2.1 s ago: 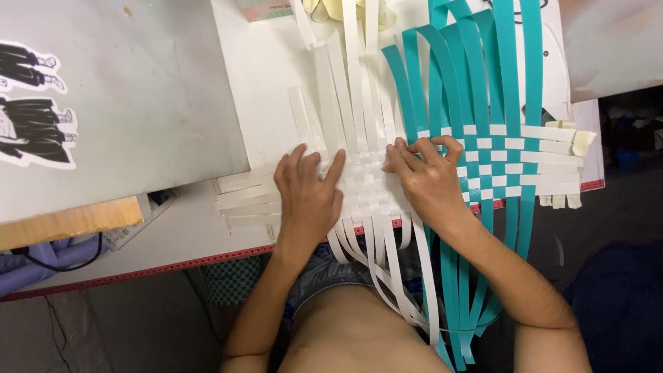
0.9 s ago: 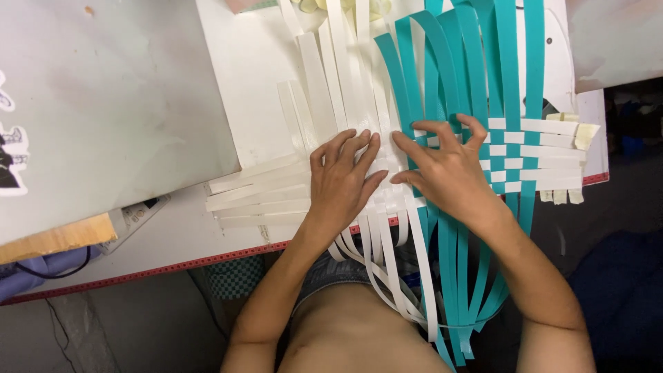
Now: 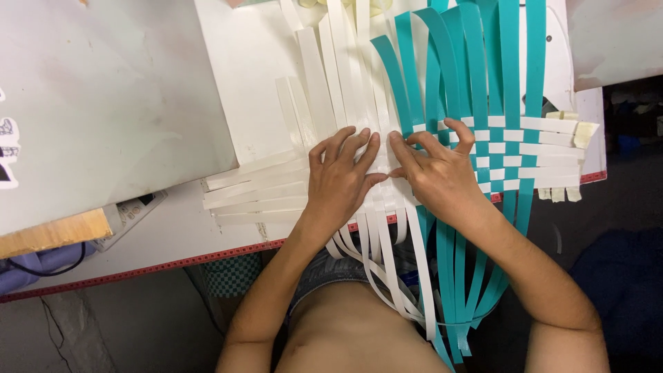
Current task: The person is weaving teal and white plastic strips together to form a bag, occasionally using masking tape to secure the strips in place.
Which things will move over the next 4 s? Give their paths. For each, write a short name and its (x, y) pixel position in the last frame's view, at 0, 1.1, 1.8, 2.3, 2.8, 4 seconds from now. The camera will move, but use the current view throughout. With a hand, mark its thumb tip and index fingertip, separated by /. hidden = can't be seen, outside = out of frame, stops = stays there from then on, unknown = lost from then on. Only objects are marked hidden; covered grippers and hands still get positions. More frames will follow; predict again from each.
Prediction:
left hand: (385, 174)/(378, 140) (315, 177)/(325, 158) (324, 185)/(329, 161) (305, 201)/(304, 188) (316, 200)/(313, 177) (353, 202)/(362, 177)
right hand: (395, 165)/(394, 142) (371, 170)/(383, 142) stops

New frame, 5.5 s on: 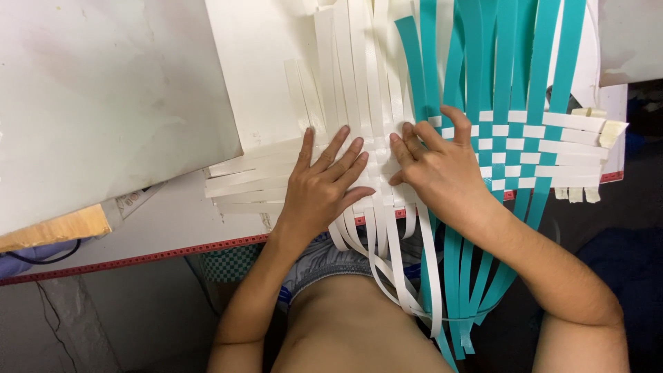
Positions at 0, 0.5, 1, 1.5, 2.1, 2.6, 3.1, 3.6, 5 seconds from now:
left hand: (379, 187)/(371, 155) (395, 207)/(371, 156) (390, 206)/(368, 155) (392, 197)/(369, 156) (379, 128)/(395, 123) (400, 111)/(441, 98) stops
right hand: (391, 177)/(395, 141) (393, 177)/(395, 142) (392, 176)/(395, 141) (390, 179)/(394, 141) (394, 174)/(399, 134) (398, 175)/(404, 146) (404, 195)/(404, 175) (408, 215)/(405, 196) (360, 232)/(346, 216)

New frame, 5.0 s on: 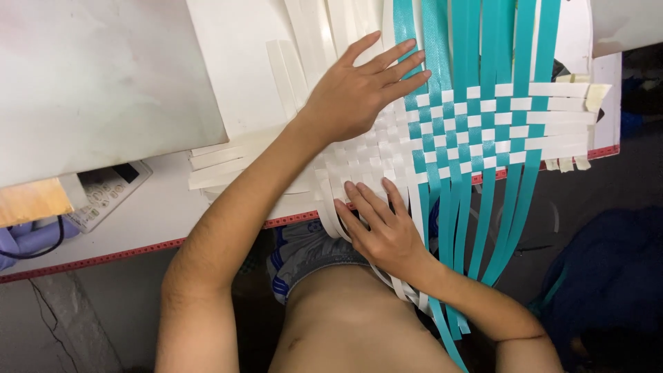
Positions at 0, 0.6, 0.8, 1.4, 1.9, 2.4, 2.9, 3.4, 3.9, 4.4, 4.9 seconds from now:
right hand: (351, 217)/(336, 201) (390, 194)/(393, 168) (394, 197)/(393, 171) (360, 213)/(356, 188) (337, 215)/(335, 190) (379, 204)/(385, 175) (411, 194)/(421, 166) (425, 189)/(422, 172) (404, 179)/(404, 154) (345, 203)/(343, 179) (331, 205)/(326, 179)

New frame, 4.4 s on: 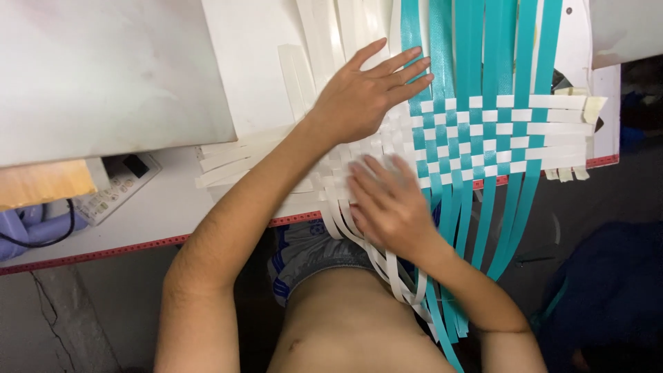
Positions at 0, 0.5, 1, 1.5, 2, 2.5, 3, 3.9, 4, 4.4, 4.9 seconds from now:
left hand: (388, 88)/(431, 77) (395, 91)/(431, 79) (392, 89)/(431, 78) (389, 89)/(430, 76) (392, 91)/(434, 90) (393, 90)/(436, 85) (411, 98)/(436, 71) stops
right hand: (348, 205)/(348, 181) (335, 205)/(331, 180) (313, 206)/(308, 179) (343, 228)/(333, 202) (394, 191)/(397, 164) (418, 183)/(418, 159) (415, 185)/(411, 163) (393, 181)/(390, 158) (394, 182)/(390, 159) (337, 183)/(345, 149) (344, 181)/(348, 160)

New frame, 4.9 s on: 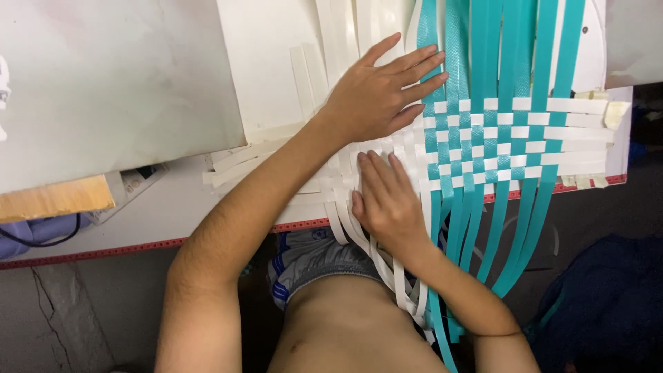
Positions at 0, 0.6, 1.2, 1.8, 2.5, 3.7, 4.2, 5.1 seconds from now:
right hand: (354, 188)/(359, 166) (349, 188)/(343, 165) (353, 189)/(345, 160) (390, 194)/(388, 176) (400, 174)/(411, 140) (439, 173)/(437, 148) (435, 156)/(439, 132) (398, 161)/(396, 138)

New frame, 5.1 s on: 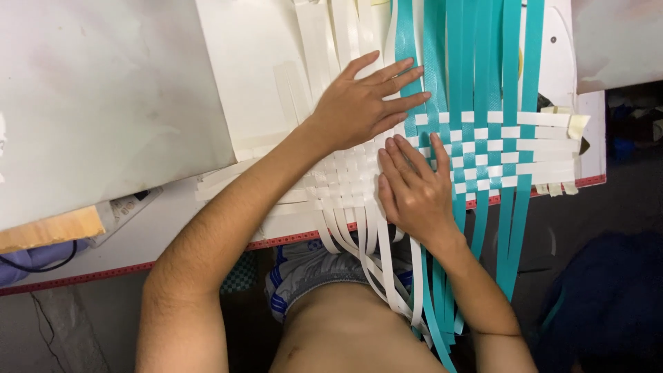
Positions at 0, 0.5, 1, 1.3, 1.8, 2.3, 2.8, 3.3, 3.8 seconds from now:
left hand: (407, 115)/(430, 95) (409, 115)/(428, 97) (407, 113)/(428, 96) (398, 102)/(419, 85) (399, 96)/(413, 77) stops
right hand: (381, 173)/(378, 151) (346, 184)/(339, 161) (330, 184)/(318, 165) (328, 188)/(318, 166) (365, 157)/(368, 129) (369, 163)/(368, 141) (363, 163)/(360, 144) (333, 176)/(328, 153) (358, 177)/(358, 144)

